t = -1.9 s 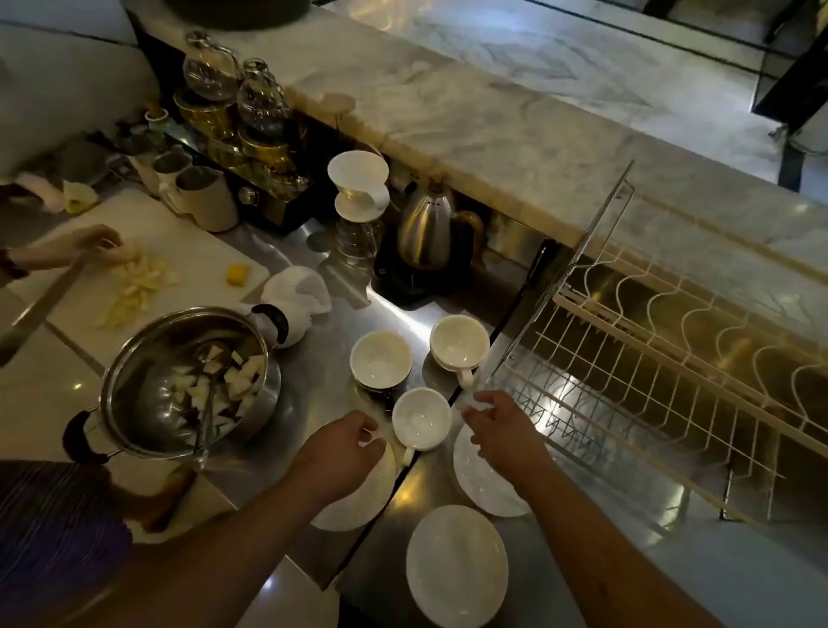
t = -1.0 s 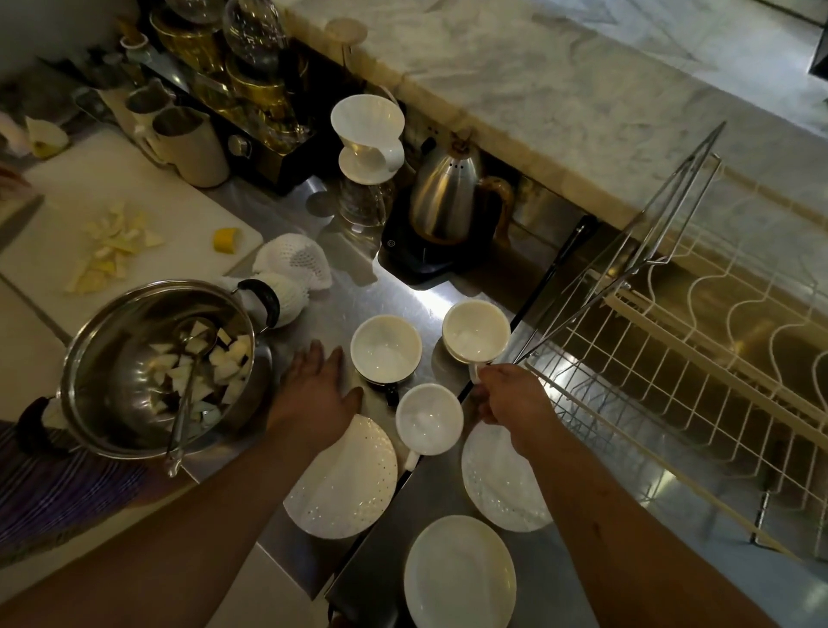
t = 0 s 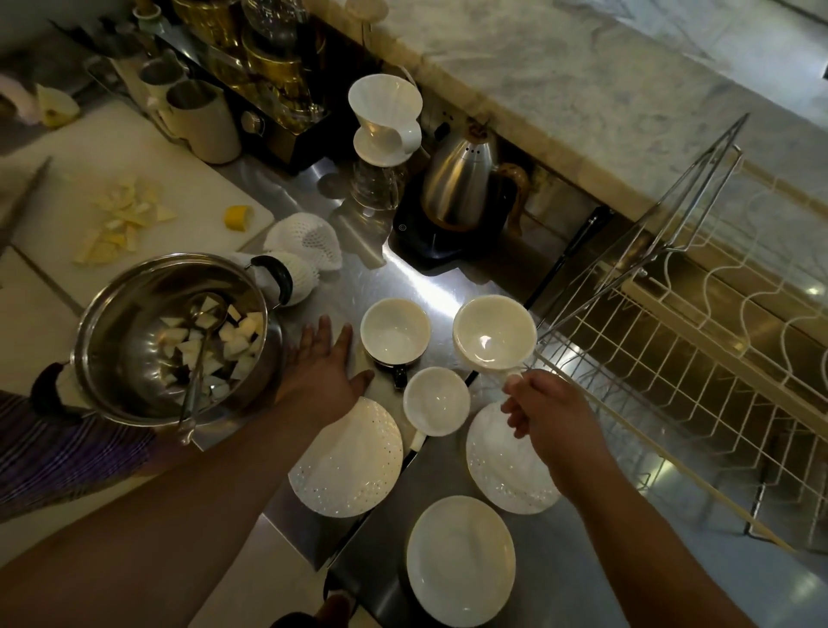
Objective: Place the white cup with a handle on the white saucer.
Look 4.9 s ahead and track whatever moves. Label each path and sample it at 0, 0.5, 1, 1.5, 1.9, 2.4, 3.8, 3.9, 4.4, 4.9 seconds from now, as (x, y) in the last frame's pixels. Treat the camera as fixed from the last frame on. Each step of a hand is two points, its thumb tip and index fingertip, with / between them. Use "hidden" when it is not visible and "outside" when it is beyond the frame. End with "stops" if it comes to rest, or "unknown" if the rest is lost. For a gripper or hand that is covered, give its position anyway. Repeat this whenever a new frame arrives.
large white cup: (494, 333) (382, 461) (347, 465) stops
black cup with white interior: (395, 333) (395, 333) (395, 333) (395, 333) (395, 333) (396, 333) (518, 351) (532, 375) (536, 443) (533, 452)
left hand: (369, 368)/(343, 318) (370, 371)/(343, 320) (371, 370)/(344, 320) (371, 370)/(343, 318) (370, 370)/(344, 318) (371, 371)/(343, 319) (401, 352)/(364, 301) stops
right hand: (515, 381)/(503, 395) (425, 496)/(422, 516) (389, 492)/(390, 510) (384, 485)/(384, 500) (398, 463)/(394, 467) (394, 368)/(401, 387) (544, 404)/(533, 407) (559, 426)/(549, 428) (570, 490)/(561, 494) (570, 490)/(565, 497)

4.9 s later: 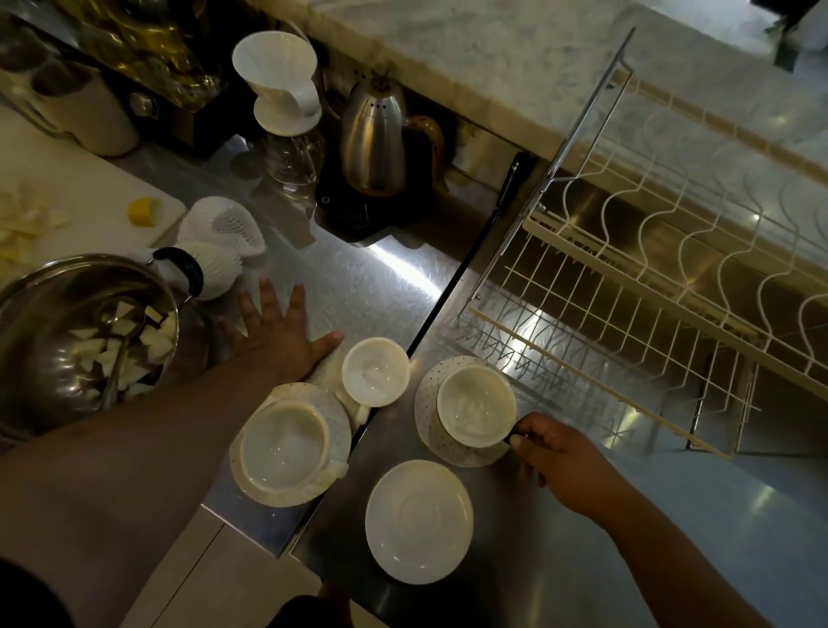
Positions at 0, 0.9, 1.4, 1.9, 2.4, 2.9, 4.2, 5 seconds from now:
small white cup: (375, 372) (375, 372) (375, 372) (375, 372) (377, 369) (381, 390) (424, 523) (426, 526)
right hand: (514, 437)/(509, 444) (514, 433)/(511, 437) (387, 429)/(381, 425) (366, 423)/(353, 440) (371, 405)/(362, 420) (409, 429)/(400, 453) (461, 548)/(457, 564) (462, 550)/(456, 556)

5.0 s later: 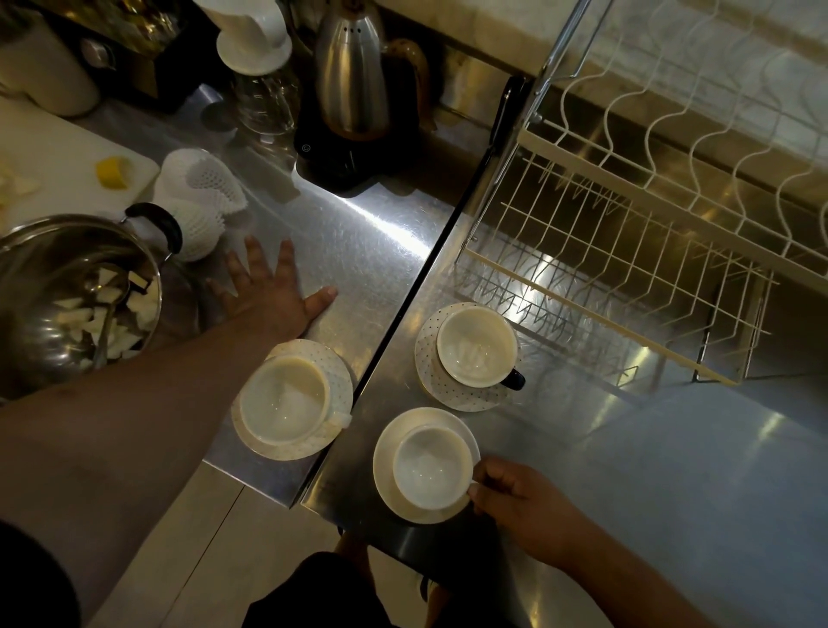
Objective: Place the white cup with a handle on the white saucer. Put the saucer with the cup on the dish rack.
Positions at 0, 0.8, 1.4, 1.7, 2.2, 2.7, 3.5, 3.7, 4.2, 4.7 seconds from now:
black cup with white interior: (476, 347) (476, 347) (476, 347) (476, 347) (499, 337) (554, 319) outside outside outside outside
speckled saucer: (463, 360) (463, 360) (466, 364) (465, 363) (484, 355) (526, 353) outside outside outside outside
left hand: (335, 283)/(284, 241) (371, 315)/(361, 304) (419, 349)/(414, 340) (420, 350)/(416, 345) (431, 345)/(430, 337) (444, 345)/(451, 329) (740, 176)/(754, 162) outside outside (789, 93)/(803, 67)
right hand: (470, 487)/(464, 494) (514, 416)/(509, 412) (508, 400)/(504, 390) (511, 401)/(505, 393) (532, 408)/(528, 392) (593, 401)/(591, 394) outside outside outside outside

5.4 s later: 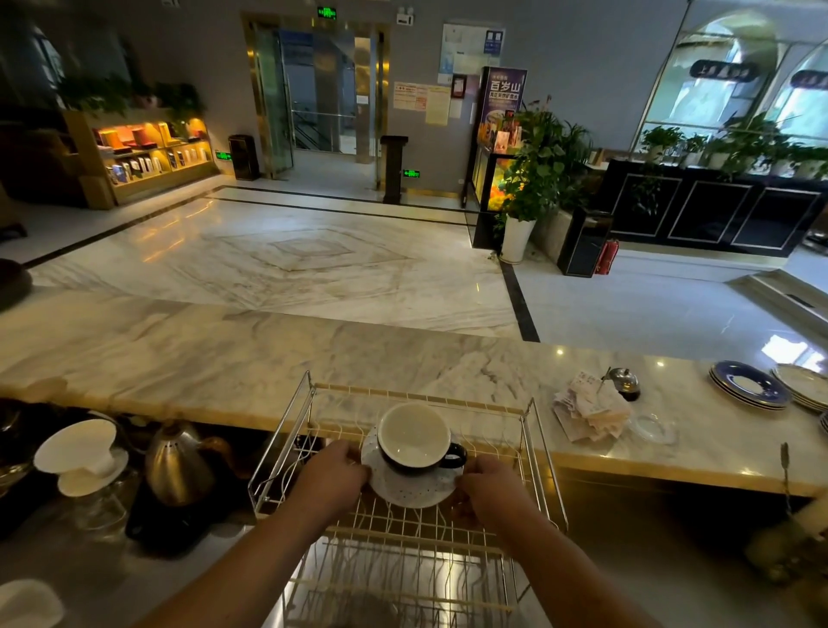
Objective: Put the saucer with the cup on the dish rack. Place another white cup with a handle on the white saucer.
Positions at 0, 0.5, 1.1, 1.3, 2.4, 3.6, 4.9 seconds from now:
black cup with white interior: (414, 439) (414, 440) (415, 442) (416, 441) (373, 414) (355, 394) (360, 390)
speckled saucer: (413, 466) (413, 464) (414, 466) (413, 466) (371, 437) (355, 417) (364, 402)
left hand: (366, 464)/(365, 456) (365, 466)/(364, 459) (387, 501)/(391, 474) (406, 523)/(408, 479) (371, 499)/(365, 452) (357, 476)/(346, 431) outside
right hand: (464, 482)/(456, 480) (462, 481)/(454, 482) (463, 519)/(448, 479) (460, 537)/(440, 483) (403, 502)/(393, 447) (373, 478)/(372, 426) outside

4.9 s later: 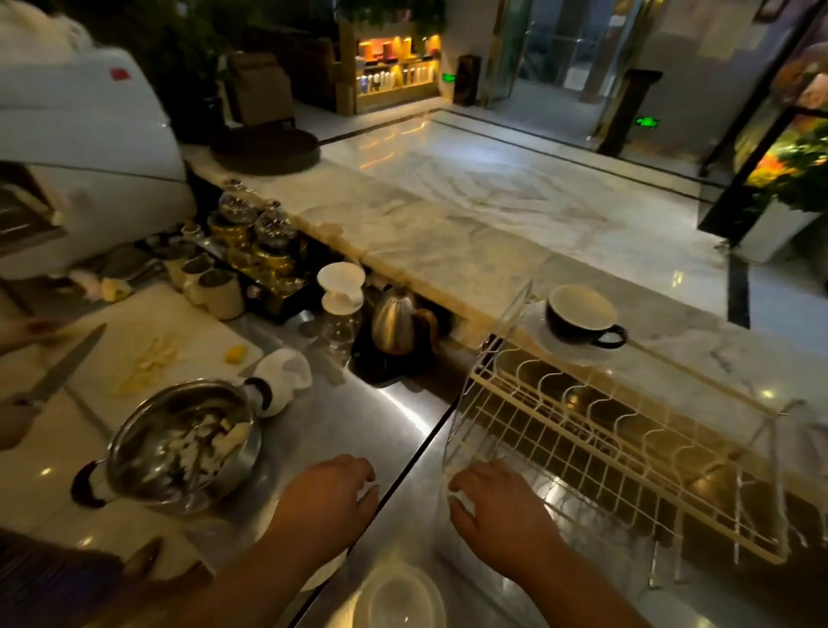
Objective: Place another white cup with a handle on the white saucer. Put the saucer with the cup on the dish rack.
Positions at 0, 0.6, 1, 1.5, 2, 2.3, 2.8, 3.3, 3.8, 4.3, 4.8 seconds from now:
large white cup: hidden (306, 531) (306, 531) (307, 533) (302, 523) (304, 494) (322, 427) (401, 357) (553, 356) (689, 397) (702, 405)
white saucer: (312, 566) (312, 566) (312, 566) (314, 543) (308, 534) (309, 505) (324, 442) (394, 378) (533, 378) (655, 416) (674, 423)
left hand: (374, 483)/(371, 475) (237, 565)/(235, 568) (244, 568)/(246, 564) (260, 564)/(259, 559) (254, 557)/(254, 550) (253, 535)/(255, 521) (258, 466)/(263, 454) (324, 401)/(328, 393) (474, 384)/(473, 387) (591, 412)/(596, 415) (619, 422)/(627, 412)
right hand: (445, 495)/(442, 484) (362, 519)/(359, 508) (342, 517)/(343, 511) (348, 517)/(343, 520) (347, 505)/(340, 511) (351, 488)/(344, 487) (381, 434)/(371, 432) (464, 382)/(451, 385) (625, 396)/(607, 402) (753, 452)/(736, 454) (761, 453)/(744, 456)

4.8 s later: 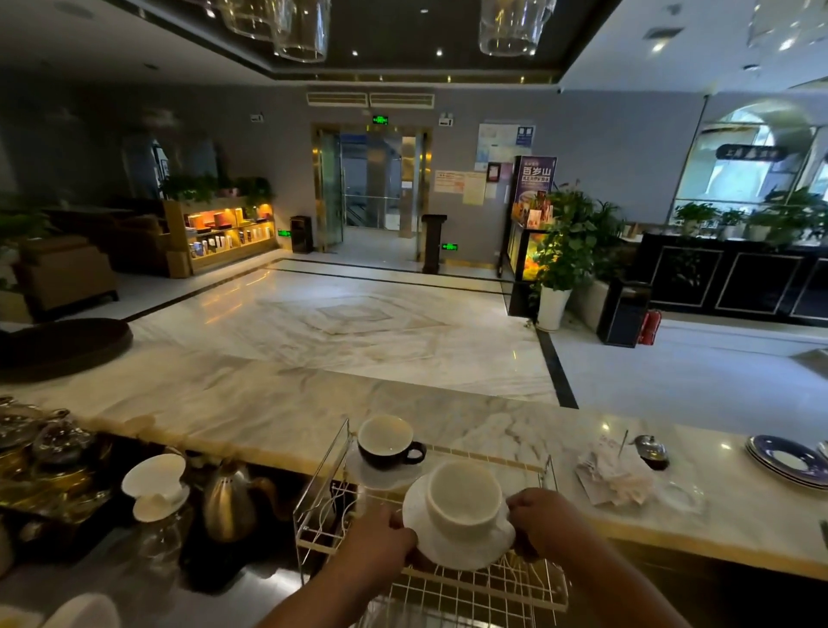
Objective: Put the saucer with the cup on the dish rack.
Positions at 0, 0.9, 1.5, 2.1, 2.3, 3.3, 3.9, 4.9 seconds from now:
large white cup: (463, 499) (456, 499) (456, 498) (455, 496) (454, 498) (462, 496) (480, 486) (504, 466)
white saucer: (458, 521) (451, 517) (450, 516) (449, 514) (449, 514) (457, 511) (474, 501) (499, 481)
left hand: (410, 543)/(414, 530) (412, 539)/(411, 529) (413, 538)/(412, 533) (409, 538)/(406, 521) (415, 552)/(419, 515) (425, 554)/(430, 508) (447, 558)/(450, 512) (484, 536)/(482, 497)
right hand: (515, 519)/(507, 528) (497, 507)/(489, 509) (496, 506)/(487, 508) (494, 520)/(485, 503) (466, 572)/(451, 531) (460, 581)/(458, 530) (476, 566)/(473, 518) (486, 543)/(500, 499)

